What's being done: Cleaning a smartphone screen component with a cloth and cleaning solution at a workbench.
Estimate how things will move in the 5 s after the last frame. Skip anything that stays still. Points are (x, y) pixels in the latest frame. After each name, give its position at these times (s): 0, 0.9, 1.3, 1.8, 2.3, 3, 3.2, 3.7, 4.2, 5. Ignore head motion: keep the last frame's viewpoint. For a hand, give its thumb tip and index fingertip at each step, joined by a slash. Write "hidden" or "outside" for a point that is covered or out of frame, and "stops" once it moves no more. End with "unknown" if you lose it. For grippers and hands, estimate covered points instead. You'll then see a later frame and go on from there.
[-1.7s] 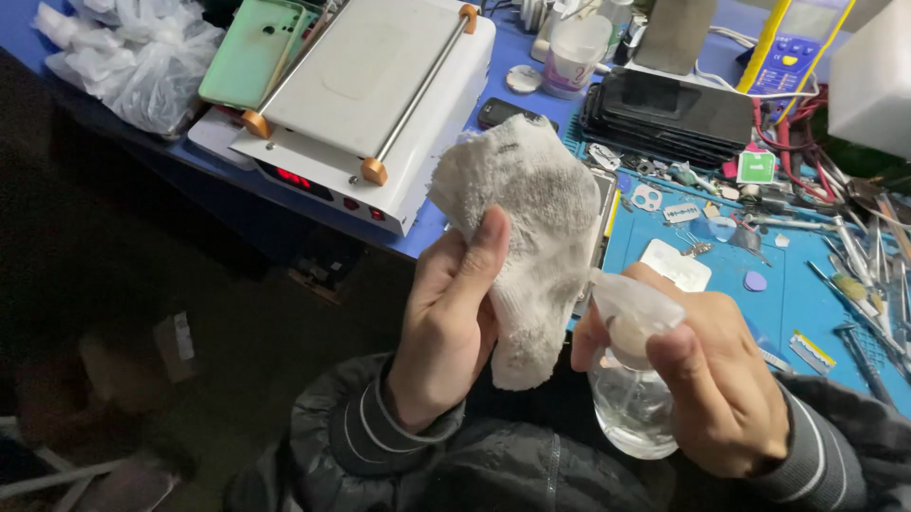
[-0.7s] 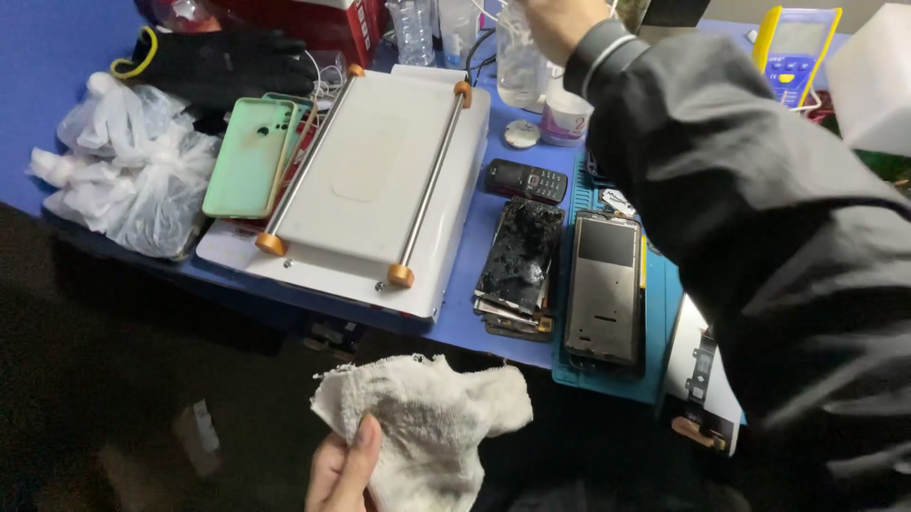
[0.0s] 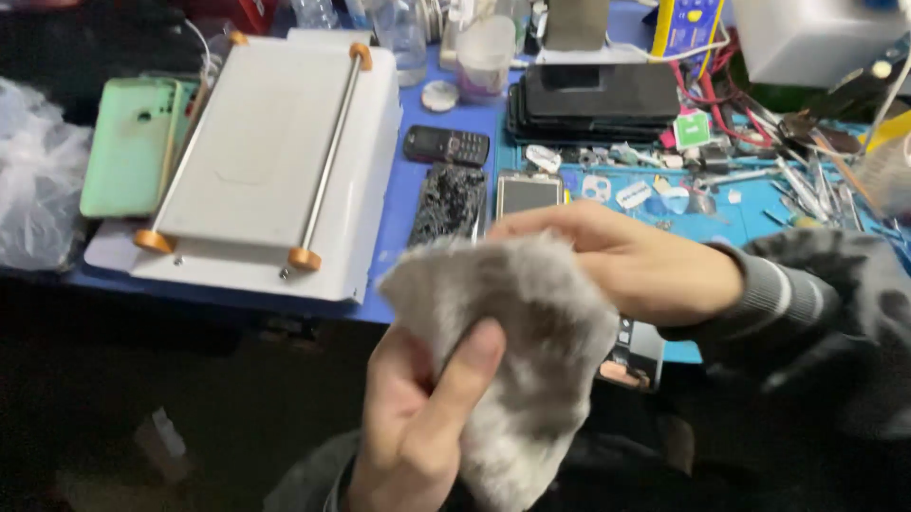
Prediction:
white cleaning cloth: (515, 348) (728, 416) (772, 405) (856, 387) (787, 381) (709, 344) (744, 359) (724, 355) (738, 324) (732, 314)
smartphone screen with flex cable: (635, 348) (635, 348) (635, 348) (635, 348) (709, 310) (679, 261) (696, 224) (686, 209) (645, 245) (623, 262)
left hand: (483, 348)/(501, 318) (809, 347)/(784, 276) (723, 326)/(717, 290) (605, 345)/(605, 365) (620, 387)/(631, 404) (684, 284)/(680, 258) (684, 237)/(677, 218) (685, 225)/(668, 209) (720, 284)/(711, 285) (717, 301)/(716, 299)
right hand: (537, 277)/(501, 273) (752, 342)/(735, 323) (781, 337)/(756, 324) (789, 345)/(754, 350) (753, 400)/(741, 380) (693, 343)/(685, 330) (728, 335)/(723, 308) (764, 311)/(720, 286) (735, 319)/(727, 300) (737, 318)/(741, 293)

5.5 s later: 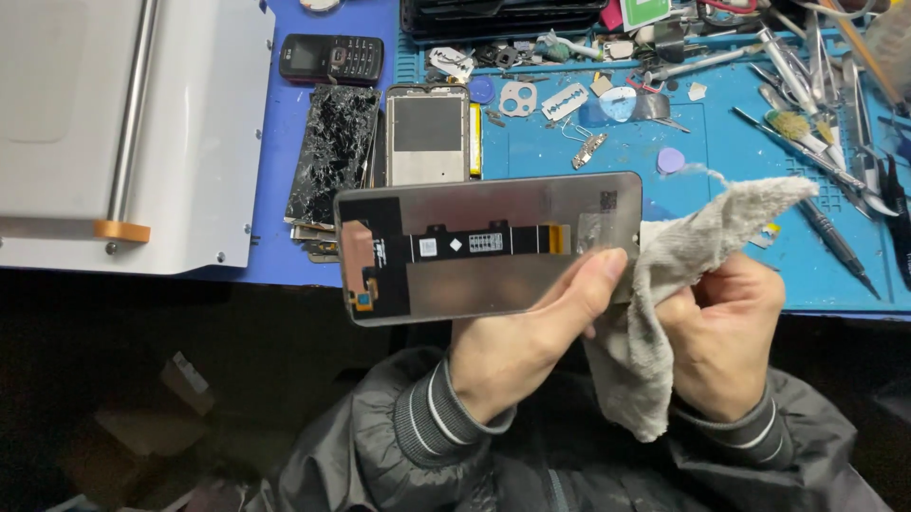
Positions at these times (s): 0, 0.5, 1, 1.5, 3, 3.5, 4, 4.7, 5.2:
white cleaning cloth: (662, 277) (663, 279) (686, 238) (670, 270) (666, 272) (675, 282) (654, 307) (662, 277) (664, 263)
smartphone screen with flex cable: (488, 247) (497, 247) (514, 272) (507, 266) (515, 238) (508, 232) (498, 234) (483, 263) (495, 269)
left hand: (608, 298)/(625, 278) (606, 302)/(631, 283) (628, 309)/(641, 308) (616, 312)/(640, 301) (621, 288)/(634, 288) (610, 259)/(610, 296) (611, 259)/(621, 274) (614, 293)/(630, 278) (615, 291)/(639, 289)
right hand: (658, 277)/(659, 256) (666, 266)/(660, 239) (687, 247)/(679, 220) (684, 254)/(678, 238) (671, 277)/(661, 251) (709, 274)/(679, 236) (663, 305)/(639, 253) (672, 296)/(667, 266) (671, 282)/(664, 252)

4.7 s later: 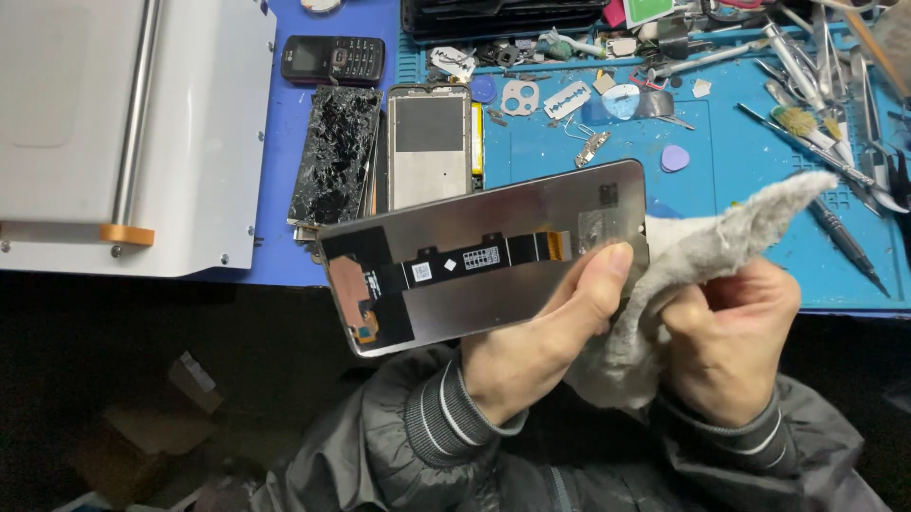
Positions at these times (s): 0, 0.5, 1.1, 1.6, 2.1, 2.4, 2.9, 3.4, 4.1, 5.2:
white cleaning cloth: (669, 270) (671, 256) (668, 278) (685, 246) (679, 241) (668, 232) (662, 240) (666, 231) (672, 230) (674, 229)
smartphone screen with flex cable: (484, 259) (496, 264) (482, 240) (490, 274) (487, 269) (501, 238) (492, 253) (498, 261) (500, 266) (494, 242)
left hand: (618, 288)/(635, 271) (619, 285)/(645, 282) (599, 254)/(621, 259) (621, 291)/(622, 274) (622, 282)/(628, 271) (617, 254)/(635, 266) (618, 260)/(637, 286) (620, 266)/(638, 286) (616, 272)/(617, 268) (622, 254)/(642, 271)
right hand: (679, 289)/(674, 259) (678, 275)/(670, 244) (697, 276)/(662, 239) (682, 288)/(679, 252) (679, 281)/(676, 249) (658, 255)/(654, 228) (658, 249)/(651, 222) (657, 251)/(649, 225) (654, 263)/(650, 230) (663, 251)/(655, 222)

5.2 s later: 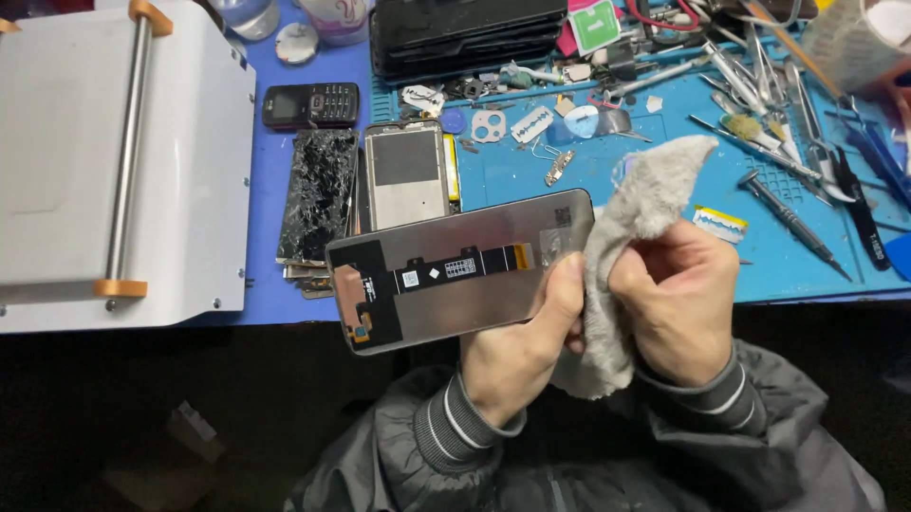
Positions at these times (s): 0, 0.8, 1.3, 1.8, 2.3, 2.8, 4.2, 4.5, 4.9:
white cleaning cloth: (626, 242) (621, 260) (627, 231) (628, 244) (617, 309) (619, 303) (609, 283) (589, 327) (602, 311)
smartphone screen with flex cable: (461, 272) (462, 258) (476, 292) (480, 295) (438, 263) (443, 270) (459, 248) (486, 281) (511, 232)
left hand: (577, 270)/(599, 284) (575, 275)/(588, 301) (594, 303)/(611, 323) (593, 316)/(616, 319) (523, 264)/(550, 291) (542, 274)/(576, 296) (540, 317)/(530, 341) (520, 380)/(498, 374) (512, 313)/(522, 229)
right hand: (620, 263)/(608, 237) (621, 274)/(608, 244) (629, 235)/(614, 212) (634, 247)/(617, 226) (633, 299)/(601, 259) (630, 319)/(623, 265) (613, 288)/(595, 270) (610, 363)/(585, 356) (596, 328)/(570, 309)

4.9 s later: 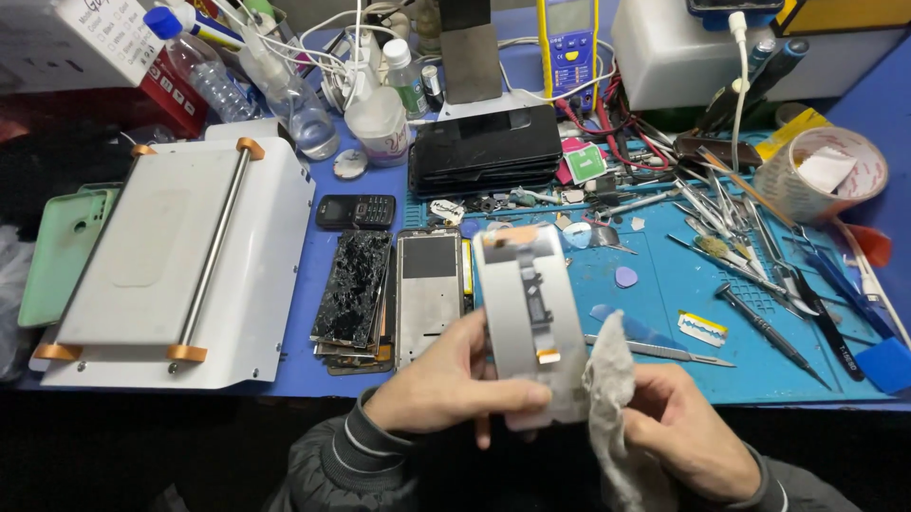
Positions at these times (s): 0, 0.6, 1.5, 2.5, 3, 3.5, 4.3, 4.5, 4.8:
white cleaning cloth: (612, 405) (611, 368) (614, 383) (588, 360) (597, 350) (600, 330) (604, 333) (624, 312) (612, 323)
smartphone screen with flex cable: (532, 324) (506, 286) (499, 279) (519, 300) (531, 323) (519, 318) (532, 334) (554, 351) (534, 334)
left hand: (532, 398)/(541, 322) (539, 334)/(516, 290) (542, 347)/(494, 279) (556, 363)/(530, 308) (562, 344)/(519, 295) (551, 325)/(515, 271) (562, 347)/(535, 297) (572, 358)/(544, 294) (563, 344)/(536, 287)
right hand: (607, 422)/(582, 401) (635, 384)/(619, 349) (615, 395)/(618, 365) (591, 367)/(584, 344) (595, 350)/(583, 330) (598, 361)/(591, 335) (600, 360)/(594, 331) (614, 346)/(605, 323) (607, 355)/(599, 331)

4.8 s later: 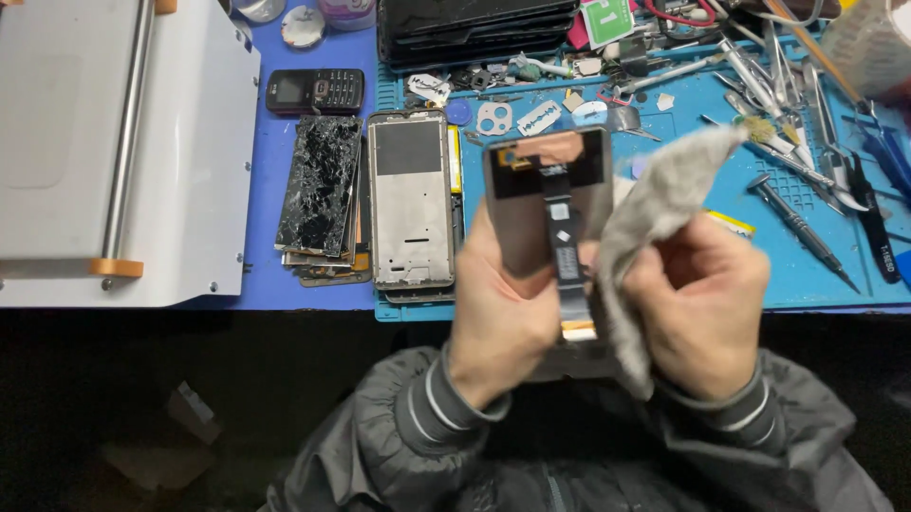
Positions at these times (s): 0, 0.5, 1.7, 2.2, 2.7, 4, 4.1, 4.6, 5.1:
white cleaning cloth: (643, 228) (649, 196) (652, 182) (664, 161) (684, 296) (645, 304) (645, 304) (664, 269) (687, 233)
smartphone screen with flex cable: (554, 245) (565, 259) (561, 258) (582, 279) (510, 241) (486, 213) (487, 214) (505, 230) (543, 271)
left hand: (591, 257)/(557, 184) (587, 271)/(558, 195) (597, 276)/(571, 188) (610, 287)/(586, 192) (541, 227)/(510, 143) (535, 231)/(481, 170) (535, 231)/(482, 168) (554, 243)/(507, 176) (578, 283)/(550, 202)
right hand: (633, 266)/(627, 238) (630, 246)/(622, 212) (637, 220)/(626, 186) (653, 188)/(641, 158) (680, 311)/(675, 300) (578, 362)/(574, 271) (582, 347)/(584, 265) (627, 267)/(646, 239) (660, 229)/(660, 211)

